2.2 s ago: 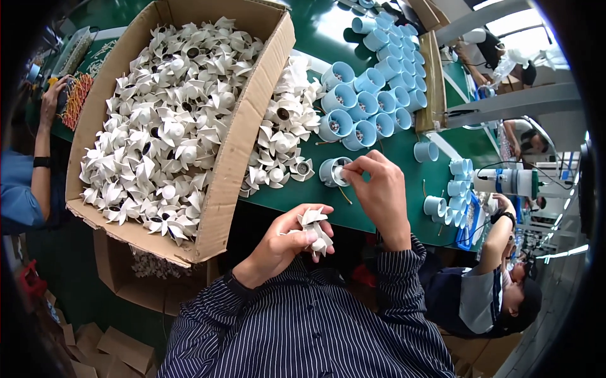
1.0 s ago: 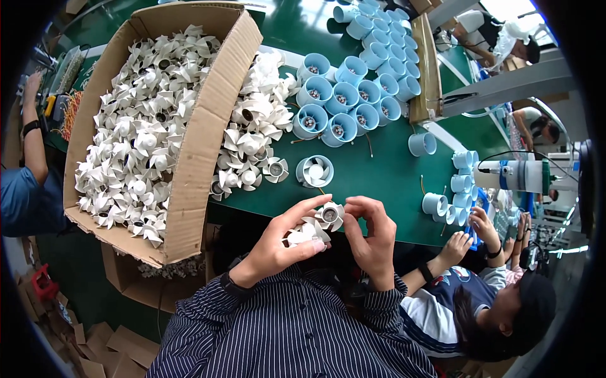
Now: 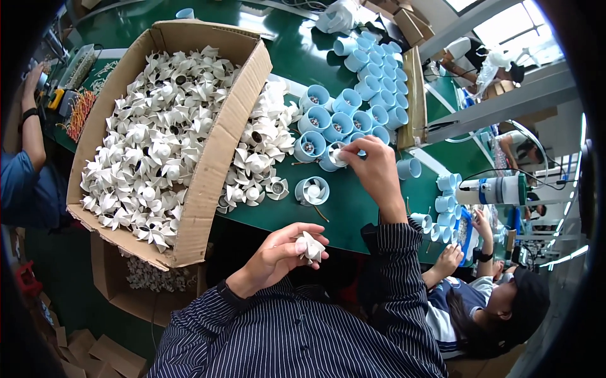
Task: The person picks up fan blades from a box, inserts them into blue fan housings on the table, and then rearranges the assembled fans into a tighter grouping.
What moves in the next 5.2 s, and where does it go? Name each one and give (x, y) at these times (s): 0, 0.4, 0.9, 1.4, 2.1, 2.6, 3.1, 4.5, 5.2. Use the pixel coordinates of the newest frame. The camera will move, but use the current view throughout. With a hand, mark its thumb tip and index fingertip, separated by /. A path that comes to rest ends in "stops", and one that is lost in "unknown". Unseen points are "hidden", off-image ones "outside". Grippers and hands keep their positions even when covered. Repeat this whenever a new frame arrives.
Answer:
white fan blade: hidden (315, 236) (334, 238) (390, 205) (358, 144) (360, 146) stops
white fan blade: hidden hidden hidden (312, 240) (313, 242) (319, 235) (323, 214) (382, 137) (382, 137)
white fan blade: hidden hidden hidden hidden hidden hidden (306, 237) (311, 238) (353, 178)
left hand: (304, 245)/(323, 229) (298, 235)/(317, 215) (309, 237)/(320, 216) (306, 234)/(318, 223) (302, 242)/(314, 227) (310, 237)/(319, 216) (305, 213)/(324, 224) (303, 255)/(325, 194) (289, 243)/(288, 229)
right hand: (345, 152)/(351, 151) (338, 184)/(342, 177) (338, 235)/(343, 234) (387, 208)/(378, 211) (366, 142)/(370, 142) (361, 148)/(365, 142) (342, 210)/(349, 204) (328, 220)/(330, 211) (361, 175)/(360, 179)

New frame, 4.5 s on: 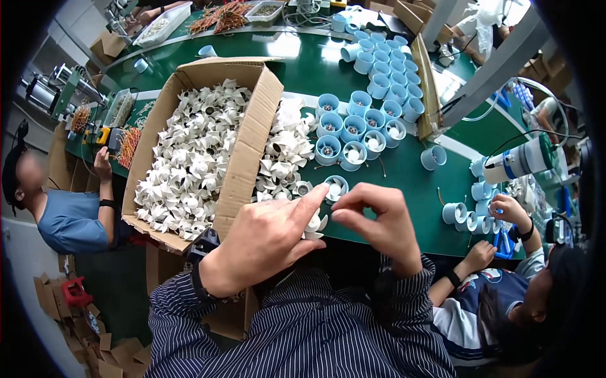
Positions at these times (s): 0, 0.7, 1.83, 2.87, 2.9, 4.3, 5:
white fan blade: (315, 225) (366, 172) (328, 149) stops
left hand: (317, 245)/(326, 185) (314, 240)/(312, 227) (305, 238)/(306, 230) (214, 189)/(210, 157) (216, 188)/(212, 157) (207, 206)/(215, 167) (210, 195)/(216, 162)
right hand: (338, 211)/(341, 203) (375, 168)/(376, 173) (340, 150)/(343, 144) (384, 203)/(385, 203) (385, 204)/(387, 204) unknown

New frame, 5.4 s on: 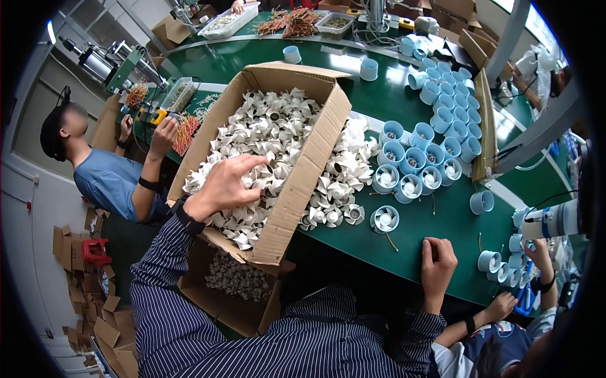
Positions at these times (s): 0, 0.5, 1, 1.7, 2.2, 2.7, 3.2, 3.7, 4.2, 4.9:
white fan blade: hidden hidden hidden hidden hidden (429, 219) (441, 227) (435, 171) (416, 161) (415, 161)
white fan blade: hidden hidden hidden (405, 229) (420, 209) (432, 176) stops
bunch of white fan blades: (251, 177) (248, 164) (251, 165) (379, 228) (389, 209) (385, 215) hidden hidden hidden (411, 188)
left hand: (254, 187)/(265, 161) (250, 174)/(259, 147) (257, 180)/(264, 149) (366, 245)/(407, 213) (388, 231)/(406, 205) (375, 221)/(393, 205) (390, 226)/(400, 222) (392, 234)/(406, 229) (397, 232)/(414, 225) (413, 202)/(425, 181)
right hand: (429, 241)/(430, 242) (428, 241)/(430, 241) (428, 241)/(430, 241) (405, 216)/(389, 211) (407, 223)/(402, 212) (432, 227)/(436, 218) (450, 228)/(449, 231) (447, 167)/(448, 171) (424, 157)/(428, 156) (443, 171)/(440, 170)

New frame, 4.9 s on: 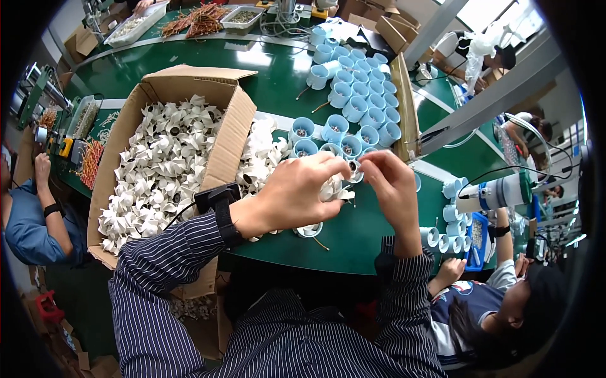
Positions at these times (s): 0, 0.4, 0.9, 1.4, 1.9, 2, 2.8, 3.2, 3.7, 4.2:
white fan blade: (345, 194) (339, 203) (379, 182) (362, 143) (353, 146) stops
white fan blade: hidden hidden hidden hidden hidden hidden hidden (336, 188) (393, 160) (368, 135)
bunch of white fan blades: (330, 188) (331, 199) (329, 202) hidden hidden hidden (324, 184) (319, 186) stops
left hand: (335, 201)/(345, 178) (331, 209)/(343, 187) (324, 204)/(341, 189) (321, 212)/(336, 196) (322, 211)/(333, 195) (322, 211)/(332, 195) (336, 201)/(337, 177) (339, 204)/(339, 181) (333, 204)/(334, 185) (335, 204)/(334, 188)
right hand: (362, 164)/(358, 163) (349, 200)/(347, 194) (382, 186)/(375, 179) (371, 140)/(371, 142) (361, 143)/(364, 141) (359, 143)/(363, 142) (359, 150)/(361, 147) (342, 194)/(339, 191) (398, 165)/(387, 172) (376, 133)/(379, 134)

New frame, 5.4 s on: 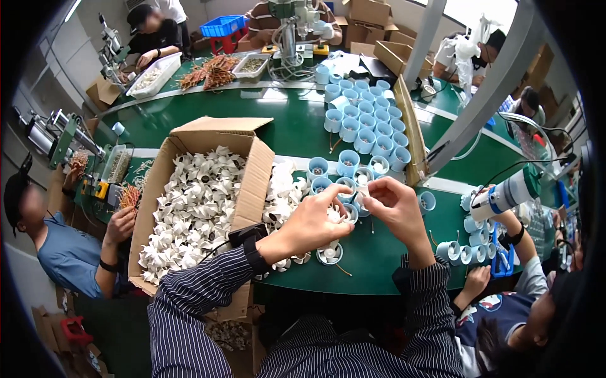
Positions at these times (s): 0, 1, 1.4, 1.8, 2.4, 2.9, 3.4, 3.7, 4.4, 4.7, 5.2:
white fan blade: (363, 197) (353, 154) (349, 157) hidden hidden hidden hidden hidden hidden hidden hidden
white fan blade: hidden hidden (316, 190) (317, 167) (316, 166) (343, 167) hidden hidden hidden (342, 192) (342, 192)
white fan blade: hidden hidden hidden hidden hidden (310, 172) (326, 178) (327, 177) (327, 175) (337, 163) (324, 165)
bunch of white fan blades: (336, 214) (311, 189) (313, 190) (316, 171) (311, 172) (309, 172) (321, 180) (321, 179) (320, 178) (308, 184) (294, 190)
left hand: (351, 227)/(351, 193) (332, 184)/(326, 175) (328, 170)/(325, 168) (322, 151)/(317, 154) (316, 148)/(313, 156) (317, 150)/(318, 157) (332, 162)/(329, 162) (330, 163)/(328, 164) (327, 159)/(327, 164) (324, 157)/(319, 159) (311, 167)/(310, 167)
right hand: (364, 201)/(368, 191) (362, 148)/(363, 145) (352, 155)/(355, 151) (350, 152)/(352, 151) (324, 196)/(330, 181) (345, 169)/(348, 167) (336, 170)/(339, 171) (338, 174)/(336, 170) (341, 178)/(339, 170) (349, 165)/(349, 160) (329, 159)/(332, 158)

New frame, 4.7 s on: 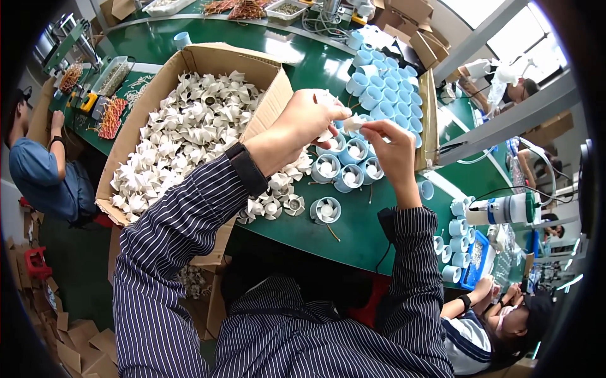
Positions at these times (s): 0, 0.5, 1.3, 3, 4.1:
blue fan housing: (348, 178) (348, 178) (348, 178) (348, 178) (346, 225)
blue fan housing: (326, 168) (326, 168) (326, 168) (326, 168) (337, 182)
blue fan housing: hidden hidden hidden (368, 150) (378, 184)
white fan blade: (349, 178) (349, 178) (349, 178) (349, 178) (347, 225)
white fan blade: (326, 168) (326, 168) (326, 168) (326, 168) (338, 181)
white fan blade: (355, 124) (336, 123) hidden (369, 148) (378, 183)
bunch of white fan blades: (325, 134) (311, 135) hidden hidden hidden
left hand: (350, 111)/(343, 113) (338, 115)/(335, 116) (291, 254)/(296, 244) (319, 254)/(328, 210) (325, 226)/(344, 176)
right hand: (367, 130)/(368, 125) (344, 118)/(345, 119) (336, 139)/(342, 129) (382, 149)/(381, 140) (394, 190)/(393, 182)

